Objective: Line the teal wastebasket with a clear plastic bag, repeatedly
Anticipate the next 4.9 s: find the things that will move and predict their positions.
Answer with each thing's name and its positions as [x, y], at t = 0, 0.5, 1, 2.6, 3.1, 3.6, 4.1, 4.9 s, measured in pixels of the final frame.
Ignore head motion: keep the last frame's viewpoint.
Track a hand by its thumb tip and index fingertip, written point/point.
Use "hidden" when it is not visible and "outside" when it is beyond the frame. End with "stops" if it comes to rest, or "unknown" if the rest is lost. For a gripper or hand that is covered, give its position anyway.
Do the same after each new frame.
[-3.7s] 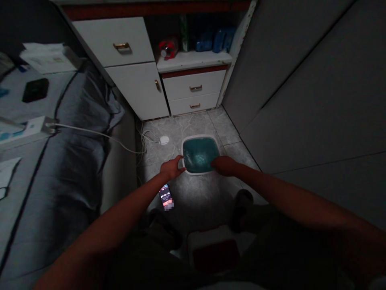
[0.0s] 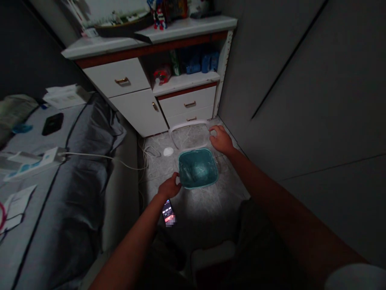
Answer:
clear plastic bag: [198, 169] [198, 170] [196, 170] [199, 236] [213, 225] [203, 209] [203, 202] [193, 203]
right hand: [212, 138]/[209, 130] [223, 171]/[214, 165] unknown

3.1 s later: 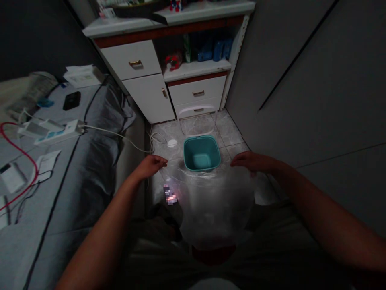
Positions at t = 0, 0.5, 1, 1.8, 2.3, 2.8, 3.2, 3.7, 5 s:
clear plastic bag: [212, 199] [203, 189] [204, 183] [194, 181] [203, 186] [203, 178] [205, 159] [200, 157] [199, 185]
left hand: [167, 164]/[168, 164] [167, 175]/[170, 169] [172, 167]/[172, 161] [172, 155]/[173, 151] [183, 163]/[180, 168] [177, 138]/[169, 151] [109, 33]/[154, 91] [145, 63]/[158, 93] [174, 168]/[173, 170]
right hand: [231, 165]/[231, 167] [227, 169]/[227, 170] [231, 165]/[232, 167] [217, 116]/[216, 114] [226, 172]/[228, 175] unknown

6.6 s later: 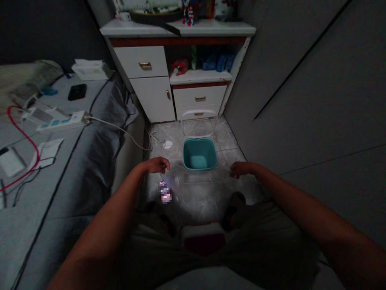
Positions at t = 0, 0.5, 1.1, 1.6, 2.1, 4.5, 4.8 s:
clear plastic bag: [201, 184] [208, 138] [207, 193] [208, 175] [204, 163] [196, 154] [199, 152]
left hand: [164, 173]/[168, 170] [161, 105]/[163, 111] [166, 204]/[162, 205] [172, 167]/[165, 143] [175, 162]/[165, 137] [176, 151]/[177, 147] [172, 154]/[169, 149]

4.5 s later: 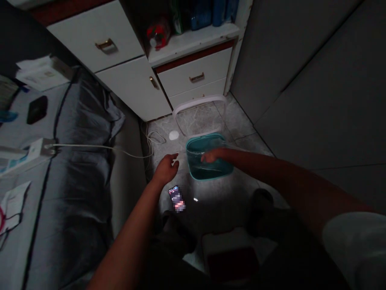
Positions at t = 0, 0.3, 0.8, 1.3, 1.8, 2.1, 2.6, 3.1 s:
left hand: [177, 161]/[179, 155] [173, 166]/[168, 160] [188, 170]/[189, 164] [183, 180]/[186, 181] [184, 180]/[188, 181] [187, 174]/[187, 170] [184, 161]/[182, 156] [181, 152]/[182, 153]
right hand: [205, 162]/[203, 163] [240, 138]/[236, 137] [236, 163]/[229, 155] [241, 169]/[239, 168] [240, 169]/[239, 169] [235, 162]/[232, 158] [230, 150]/[229, 145] [229, 140]/[229, 142]

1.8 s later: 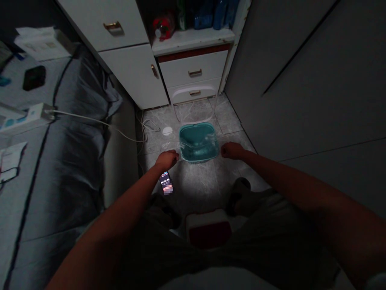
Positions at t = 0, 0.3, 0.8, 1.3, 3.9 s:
left hand: [175, 161]/[178, 162] [178, 156]/[178, 153] [176, 144]/[174, 140] [174, 136]/[175, 138] [182, 141]/[181, 137]
right hand: [224, 155]/[224, 155] [221, 149]/[219, 146] [217, 137]/[217, 132] [218, 129]/[218, 131] [218, 133]/[215, 131]

